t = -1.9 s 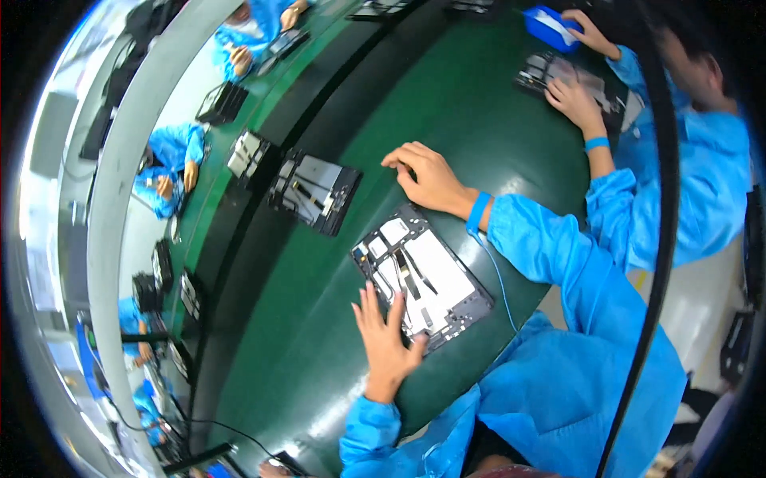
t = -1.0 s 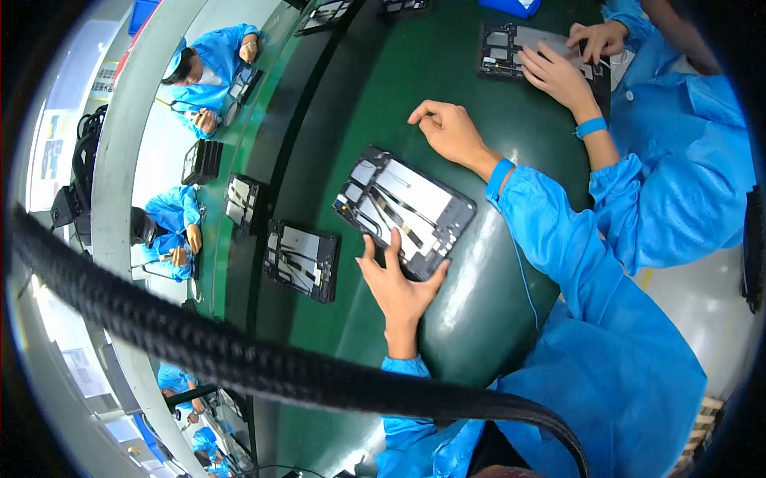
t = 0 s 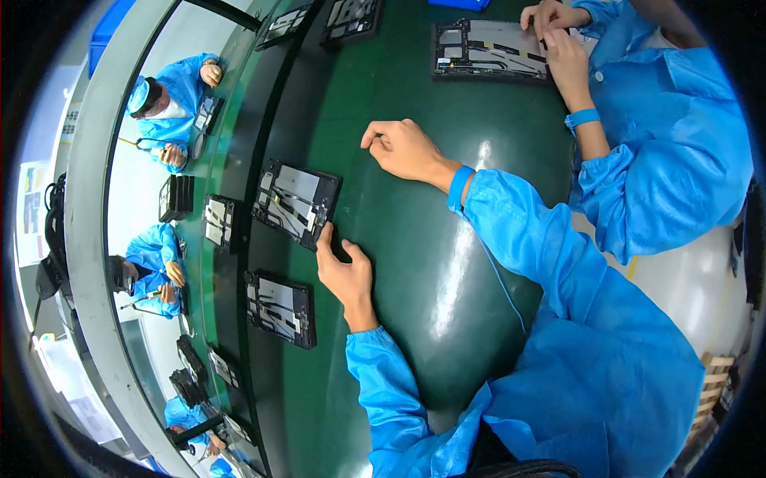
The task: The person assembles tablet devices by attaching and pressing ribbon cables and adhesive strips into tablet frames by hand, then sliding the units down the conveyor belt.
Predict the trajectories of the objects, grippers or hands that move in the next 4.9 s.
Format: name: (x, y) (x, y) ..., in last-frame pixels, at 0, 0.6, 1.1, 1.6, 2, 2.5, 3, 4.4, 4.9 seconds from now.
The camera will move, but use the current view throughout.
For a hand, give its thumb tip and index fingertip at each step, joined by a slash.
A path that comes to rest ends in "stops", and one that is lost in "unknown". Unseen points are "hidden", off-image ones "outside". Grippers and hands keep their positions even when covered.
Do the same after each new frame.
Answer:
open black tablet frame with ribbon cables: (280, 307) (280, 309) (271, 322) (257, 321) (269, 320) (397, 350) (404, 338) (415, 315) (415, 315)
left hand: (343, 244)/(327, 226) (313, 337)/(310, 328) (318, 336)/(304, 325) (314, 340)/(280, 337) (306, 325)/(265, 327) (473, 377)/(443, 374) (468, 392)/(463, 374) unknown
right hand: (375, 146)/(370, 150) (344, 210)/(342, 212) (332, 322)/(324, 321) (327, 316)/(317, 313) (325, 299)/(317, 300) (350, 269)/(351, 275) (346, 287)/(345, 292) unknown

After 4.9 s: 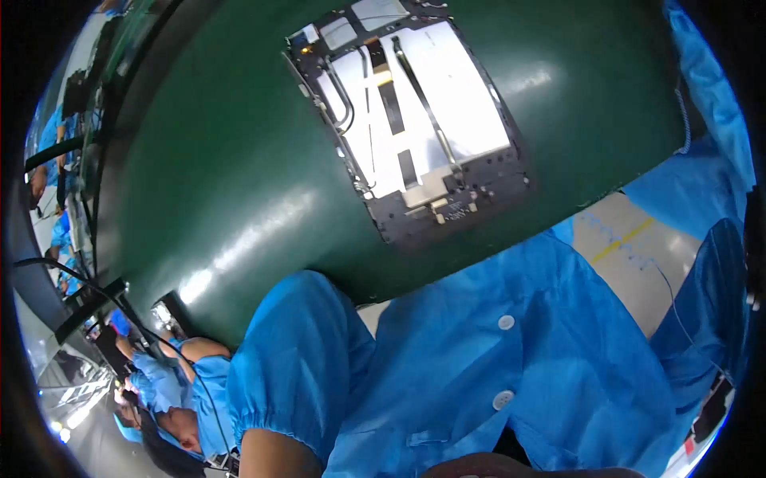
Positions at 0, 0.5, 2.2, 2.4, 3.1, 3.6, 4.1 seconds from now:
open black tablet frame with ribbon cables: (407, 119) (407, 119) (386, 143) (400, 132) (397, 136) (396, 143) (396, 144)

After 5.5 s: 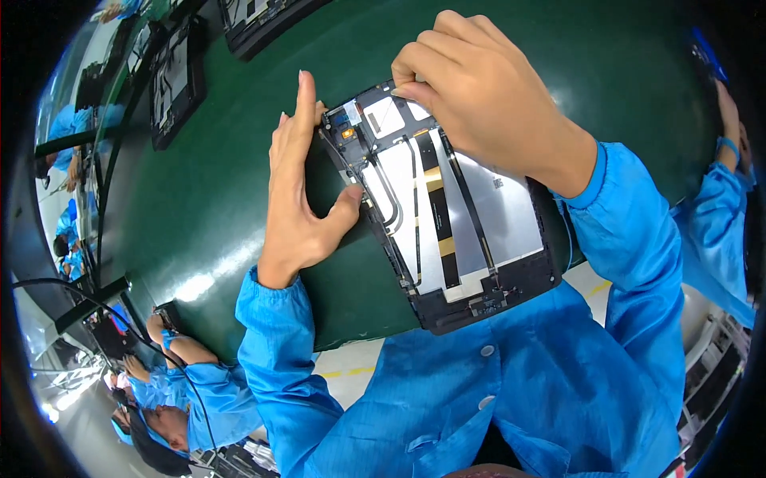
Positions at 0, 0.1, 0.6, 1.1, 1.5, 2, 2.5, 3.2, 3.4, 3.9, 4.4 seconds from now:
open black tablet frame with ribbon cables: (439, 203) (438, 202) (440, 201) (442, 201) (439, 202) (436, 194) (436, 183) (439, 183) (441, 189) (441, 184) (447, 170)
left hand: (348, 199)/(320, 90) (348, 200)/(320, 88) (349, 194)/(323, 85) (352, 183)/(335, 84) (349, 183)/(338, 86) (352, 200)/(350, 172) (342, 192)/(355, 176) (371, 204)/(353, 176) (371, 197)/(358, 171) (410, 178)/(424, 156) (416, 163)/(404, 159)
right hand: (405, 91)/(416, 85) (404, 93)/(415, 87) (417, 108)/(418, 100) (417, 123)/(423, 111) (425, 123)/(427, 119) (459, 148)/(468, 142) (462, 145)/(470, 141) (458, 121)/(471, 117) (473, 116)/(481, 114) (474, 110)/(497, 110) (477, 92)/(504, 90)

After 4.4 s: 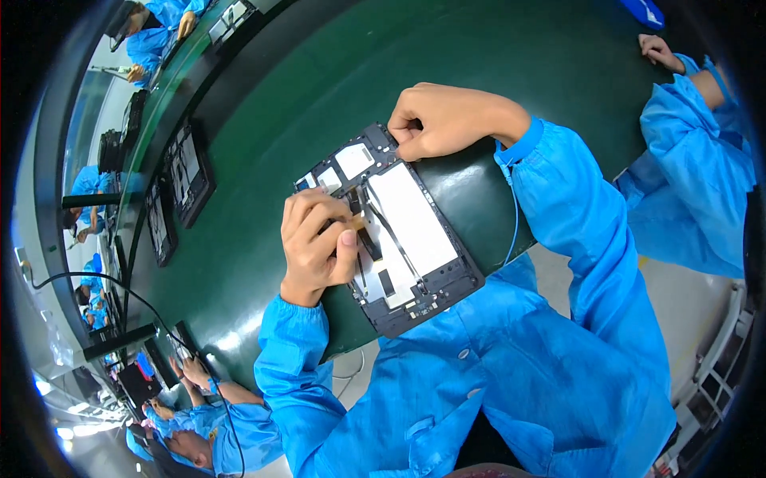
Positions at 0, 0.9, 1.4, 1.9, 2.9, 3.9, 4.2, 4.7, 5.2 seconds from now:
open black tablet frame with ribbon cables: (388, 231) (386, 237) (388, 240) stops
left hand: (359, 230)/(354, 226) (344, 241)/(335, 242) (377, 224)/(379, 195) (373, 226)/(380, 197) (383, 212)/(383, 192) (382, 219)/(386, 192) (379, 223)/(390, 191) (381, 223)/(388, 193) (353, 228)/(358, 215)
right hand: (407, 156)/(431, 147) (408, 166)/(435, 152) (412, 174)/(436, 161) (413, 179)/(437, 163) (359, 159)/(369, 149) (402, 178)/(351, 151) (403, 180)/(352, 156) (402, 178)/(353, 160) (396, 165)/(351, 142)

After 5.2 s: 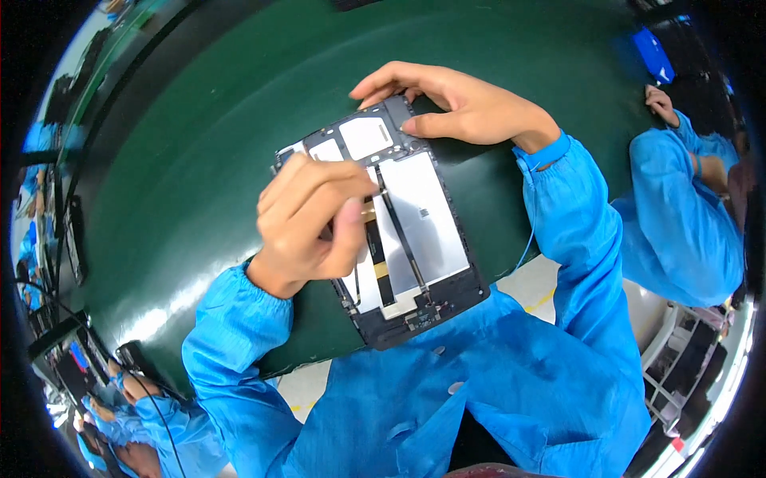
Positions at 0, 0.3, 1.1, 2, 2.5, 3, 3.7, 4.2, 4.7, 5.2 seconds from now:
left hand: (354, 200)/(363, 185) (291, 247)/(296, 236) (267, 202)/(270, 187) (214, 193)/(173, 185) (264, 256)/(258, 242) (322, 315)/(339, 296) (318, 301)/(334, 285) (304, 281)/(321, 260) (307, 274)/(320, 260) (306, 271)/(319, 256)
right hand: (407, 135)/(358, 98) (407, 129)/(363, 102) (382, 123)/(340, 100) (327, 202)/(316, 181) (337, 242)/(326, 249) (336, 229)/(323, 226) (328, 230)/(316, 221) (327, 230)/(314, 222) (324, 229)/(311, 222) (314, 225)/(302, 215)

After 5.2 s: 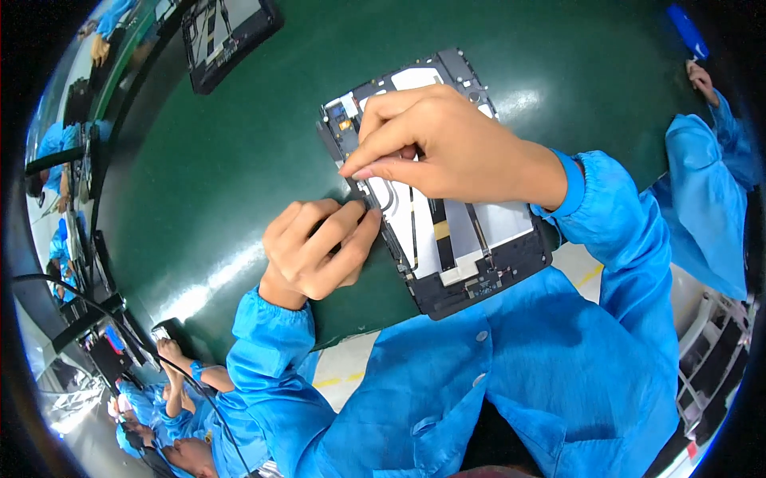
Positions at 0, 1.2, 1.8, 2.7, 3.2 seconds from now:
open black tablet frame with ribbon cables: (433, 185) (434, 188) (438, 188) (439, 180) (441, 171)
left hand: (359, 233)/(375, 214) (331, 229)/(358, 206) (328, 223)/(354, 198) (336, 197)/(353, 174) (344, 190)/(354, 152)
right hand: (371, 178)/(357, 169) (340, 146)/(334, 141) (343, 142)/(334, 142) (360, 142)/(353, 136) (367, 127)/(357, 116)

